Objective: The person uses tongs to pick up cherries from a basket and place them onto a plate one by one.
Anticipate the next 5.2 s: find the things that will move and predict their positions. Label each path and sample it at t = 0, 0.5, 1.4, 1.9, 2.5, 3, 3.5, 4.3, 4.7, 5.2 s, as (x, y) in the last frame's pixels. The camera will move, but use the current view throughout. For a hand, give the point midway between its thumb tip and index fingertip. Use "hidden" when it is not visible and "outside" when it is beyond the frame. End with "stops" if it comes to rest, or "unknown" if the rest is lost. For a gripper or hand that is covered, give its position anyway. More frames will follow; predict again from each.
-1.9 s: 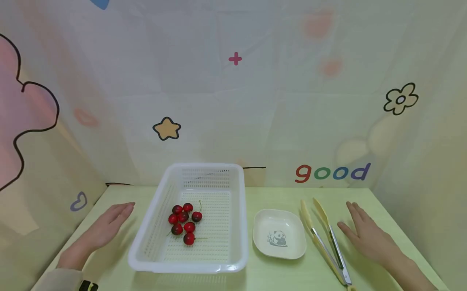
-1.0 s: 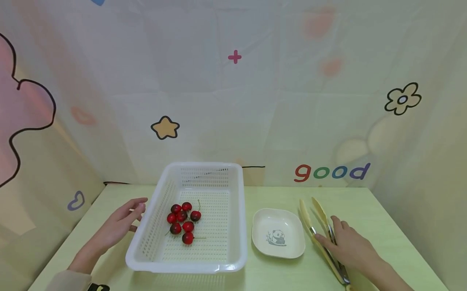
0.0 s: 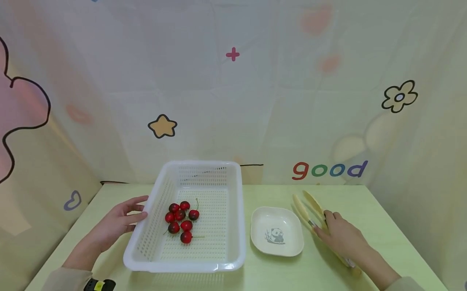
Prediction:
yellow and steel tongs: (323, 230) (322, 227) (322, 226) (323, 217) (324, 210) (322, 204) (315, 198) (297, 185) (285, 183) (270, 183)
right hand: (316, 217) (315, 217) (314, 215) (315, 207) (315, 200) (311, 195) (305, 189) (287, 179) (275, 178) (259, 180)

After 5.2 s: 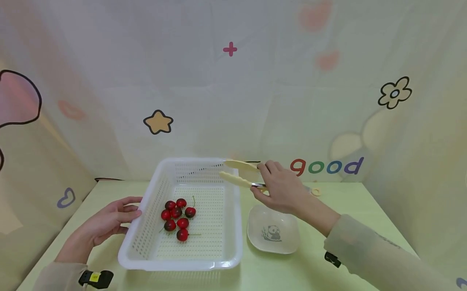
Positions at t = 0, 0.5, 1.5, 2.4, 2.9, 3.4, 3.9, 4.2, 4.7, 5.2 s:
yellow and steel tongs: (267, 179) (249, 184) (225, 199) (220, 204) (221, 203) (225, 200) (232, 194) (239, 191) (254, 190) (275, 192)
red cherry: (190, 212) (190, 212) (190, 212) (190, 212) (190, 210) (187, 201) (191, 191) (196, 187) (211, 182) (233, 179)
right hand: (256, 176) (241, 182) (220, 196) (216, 202) (217, 202) (219, 199) (227, 191) (232, 188) (246, 187) (265, 188)

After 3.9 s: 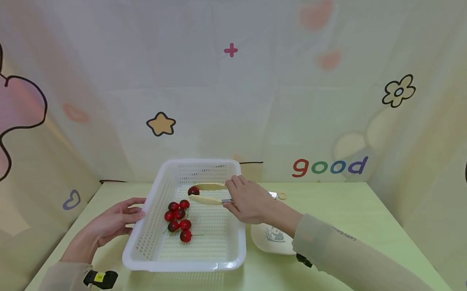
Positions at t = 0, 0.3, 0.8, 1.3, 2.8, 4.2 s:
yellow and steel tongs: (235, 195) (241, 192) (256, 191) (278, 193) (305, 228) (303, 208)
red cherry: (193, 192) (199, 188) (213, 184) (235, 181) (261, 221) (271, 229)
right hand: (229, 192) (235, 189) (249, 188) (268, 189) (291, 223) (289, 202)

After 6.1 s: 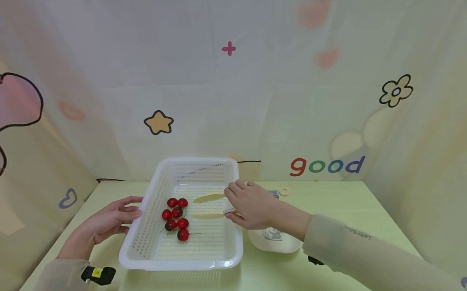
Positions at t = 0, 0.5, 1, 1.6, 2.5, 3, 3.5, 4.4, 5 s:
yellow and steel tongs: (237, 201) (223, 204) (218, 209) (215, 210) (215, 205) (221, 201) (232, 197) (265, 193) (293, 200)
red cherry: (182, 223) (182, 223) (182, 223) (182, 220) (179, 212) (181, 206) (190, 198) (221, 184) (249, 188)
right hand: (231, 202) (219, 204) (213, 210) (211, 210) (211, 205) (216, 200) (227, 197) (256, 189) (280, 196)

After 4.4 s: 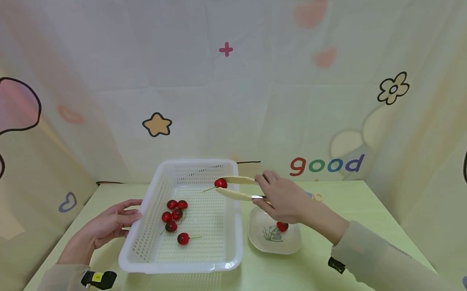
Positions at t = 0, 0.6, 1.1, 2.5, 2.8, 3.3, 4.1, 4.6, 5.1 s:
yellow and steel tongs: (266, 192) (294, 200) (307, 216) (316, 220) (315, 217) (306, 207) (292, 198) (274, 196) (254, 197)
red cherry: (220, 184) (248, 188) (263, 204) (269, 219) stops
right hand: (256, 189) (281, 195) (293, 209) (301, 215) (300, 210) (292, 202) (279, 194) (263, 192) (246, 195)

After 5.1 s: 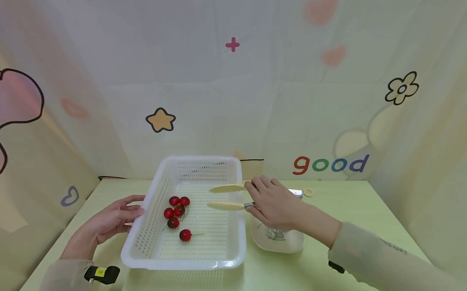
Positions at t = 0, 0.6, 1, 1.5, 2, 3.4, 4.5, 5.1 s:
yellow and steel tongs: (258, 196) (236, 204) (225, 211) (219, 217) (218, 215) (270, 192) (312, 223) (308, 225)
red cherry: (185, 235) (185, 235) (185, 235) (185, 235) (181, 228) (222, 187) (266, 215) (264, 218)
right hand: (249, 194) (230, 202) (222, 212) (216, 218) (214, 215) (260, 190) (297, 217) (294, 219)

